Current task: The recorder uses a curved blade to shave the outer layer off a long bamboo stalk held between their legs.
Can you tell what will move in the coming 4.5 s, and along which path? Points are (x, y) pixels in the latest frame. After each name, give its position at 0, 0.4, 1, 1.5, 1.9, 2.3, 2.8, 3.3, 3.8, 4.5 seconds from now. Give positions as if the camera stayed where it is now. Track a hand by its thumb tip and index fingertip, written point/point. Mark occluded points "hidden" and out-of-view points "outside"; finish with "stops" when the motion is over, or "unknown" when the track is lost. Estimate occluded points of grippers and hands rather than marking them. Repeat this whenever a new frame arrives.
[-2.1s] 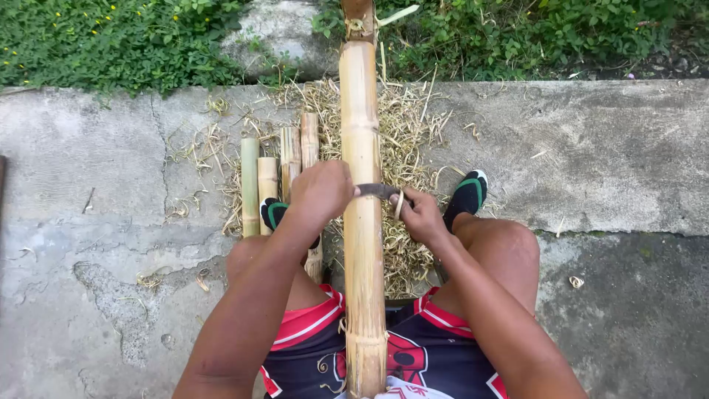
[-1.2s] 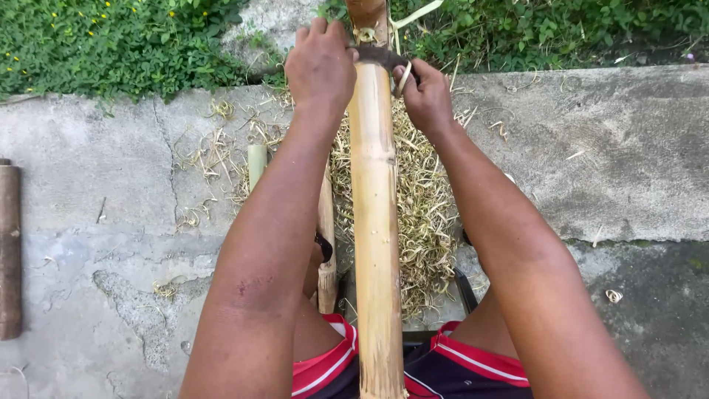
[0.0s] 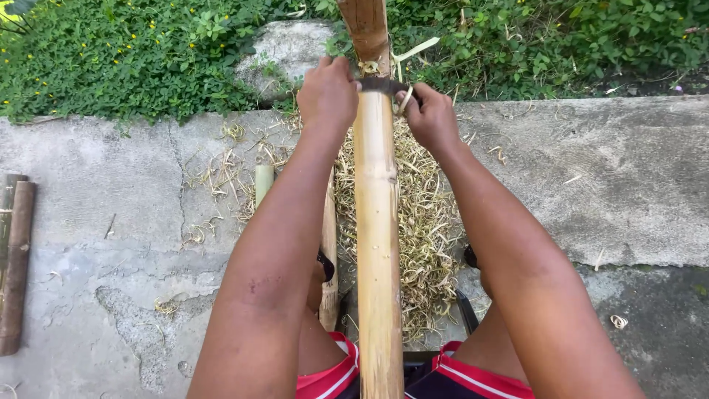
curved metal blade: (384, 85) (385, 86) (384, 167) (390, 89) (389, 130) (384, 178) (388, 80) (396, 98) (386, 179) (394, 87)
left hand: (359, 85)/(347, 80) (363, 82)/(346, 75) (356, 169)/(343, 173) (366, 91)/(350, 79) (367, 134)/(348, 128) (357, 180)/(345, 184) (361, 77)/(352, 67) (368, 94)/(353, 90) (356, 188)/(344, 188) (369, 82)/(358, 76)
right hand: (401, 92)/(409, 105) (403, 95)/(407, 110) (401, 170)/(411, 182) (407, 100)/(408, 111) (407, 140)/(409, 149) (398, 183)/(402, 194) (401, 86)/(407, 101) (413, 106)/(408, 113) (401, 177)/(402, 189) (406, 98)/(407, 110)

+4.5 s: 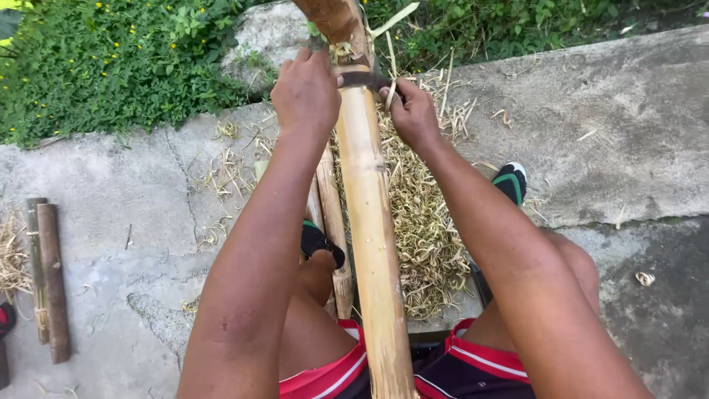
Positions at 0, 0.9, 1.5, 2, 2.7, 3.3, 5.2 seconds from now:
curved metal blade: (367, 79) (395, 212) (382, 159) (381, 192) (395, 332) (465, 232) (442, 243)
long shaved bamboo stalk: (373, 242) (373, 242) (373, 242) (373, 242) (373, 242) (374, 254) (359, 277)
left hand: (339, 77)/(326, 72) (369, 221)/(356, 225) (354, 163)/(342, 159) (353, 201)/(338, 200) (362, 350)/(358, 355) (398, 319)/(354, 271) unknown
right hand: (383, 88)/(385, 100) (411, 208)/(414, 216) (393, 166)/(391, 174) (396, 199)/(400, 209) (421, 325)/(420, 324) (469, 272)/(472, 275) (467, 248)/(482, 230)

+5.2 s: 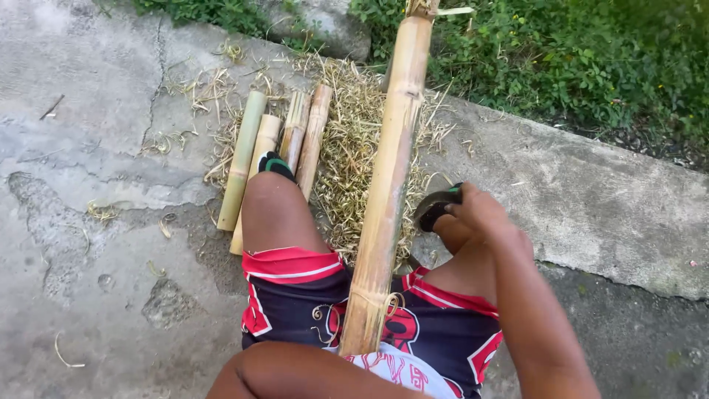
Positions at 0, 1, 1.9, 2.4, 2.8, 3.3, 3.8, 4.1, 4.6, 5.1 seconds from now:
curved metal blade: (432, 201) (417, 95) (404, 174) (410, 159) (422, 111) (412, 170) (415, 142) (394, 230) (421, 136) (415, 147)
right hand: (453, 206)/(465, 198) (427, 103)/(433, 121) (417, 191)/(424, 203) (424, 169)/(427, 183) (434, 124)/(438, 138) (425, 177)/(431, 190) (431, 159)/(434, 173) (412, 235)/(417, 242) (433, 147)/(438, 165) (426, 154)/(437, 167)

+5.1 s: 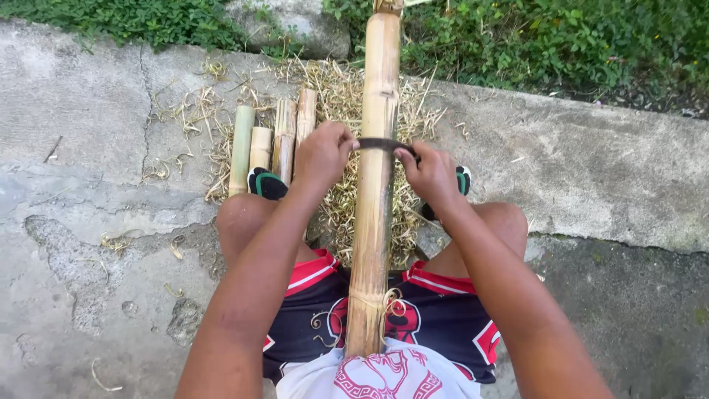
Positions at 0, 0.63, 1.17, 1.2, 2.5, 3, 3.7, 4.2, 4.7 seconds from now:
curved metal blade: (385, 144) (390, 171) (391, 112) (392, 116) (396, 108) (393, 136) (393, 156) (394, 105) (394, 126)
left hand: (356, 140)/(348, 145) (360, 171)/(354, 178) (367, 104)/(357, 106) (367, 109)/(357, 111) (376, 102)/(362, 103) (373, 133)/(356, 135) (367, 154)/(357, 157) (372, 96)/(361, 99) (373, 116)/(363, 118)
right hand: (397, 149)/(411, 160) (404, 179)/(412, 191) (402, 121)/(405, 134) (403, 126)/(406, 138) (406, 117)/(406, 131) (405, 146)/(407, 155) (404, 165)/(411, 179) (405, 115)/(406, 127) (405, 139)/(405, 156)

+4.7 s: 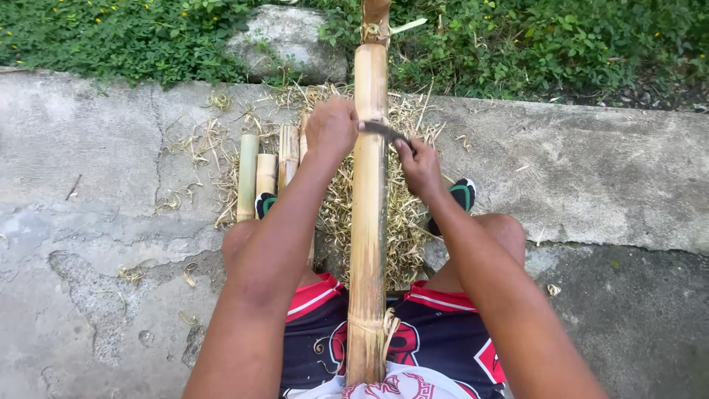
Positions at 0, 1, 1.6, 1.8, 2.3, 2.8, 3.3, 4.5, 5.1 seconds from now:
curved metal blade: (385, 132) (385, 115) (388, 151) (387, 184) (380, 254) (384, 104) (382, 40) (380, 86) (381, 53)
left hand: (362, 124)/(353, 126) (361, 110)/(352, 110) (362, 145)/(353, 147) (362, 181)/(351, 184) (352, 270)/(349, 271) (358, 101)/(349, 105) (357, 38)/(350, 41) (352, 87)/(347, 88) (359, 47)/(348, 49)
right hand: (398, 143)/(400, 160) (396, 122)/(399, 137) (398, 164)/(401, 172) (398, 194)/(404, 204) (397, 257)/(405, 263) (397, 111)/(406, 125) (396, 45)/(410, 61) (393, 91)/(404, 103) (394, 55)/(407, 72)

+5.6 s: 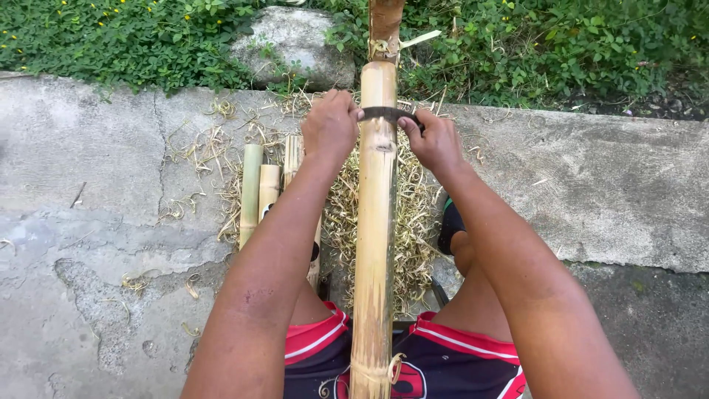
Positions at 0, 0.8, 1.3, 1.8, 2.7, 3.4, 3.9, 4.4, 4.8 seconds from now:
curved metal blade: (388, 113) (386, 68) (388, 77) (391, 145) (391, 56) (383, 124) (389, 81) (389, 84) (388, 109)
left hand: (363, 110)/(350, 115) (362, 64)/(353, 64) (363, 70)/(352, 71) (363, 139)/(352, 142) (368, 48)/(363, 51) (359, 124)/(352, 133) (368, 74)/(362, 77) (366, 78)/(360, 80) (367, 101)/(358, 104)
right hand: (401, 118)/(412, 128) (403, 75)/(410, 91) (404, 84)/(406, 99) (403, 144)/(410, 156) (404, 63)/(410, 83) (398, 126)/(405, 145) (402, 84)/(410, 98) (401, 89)/(406, 105) (401, 113)/(404, 125)

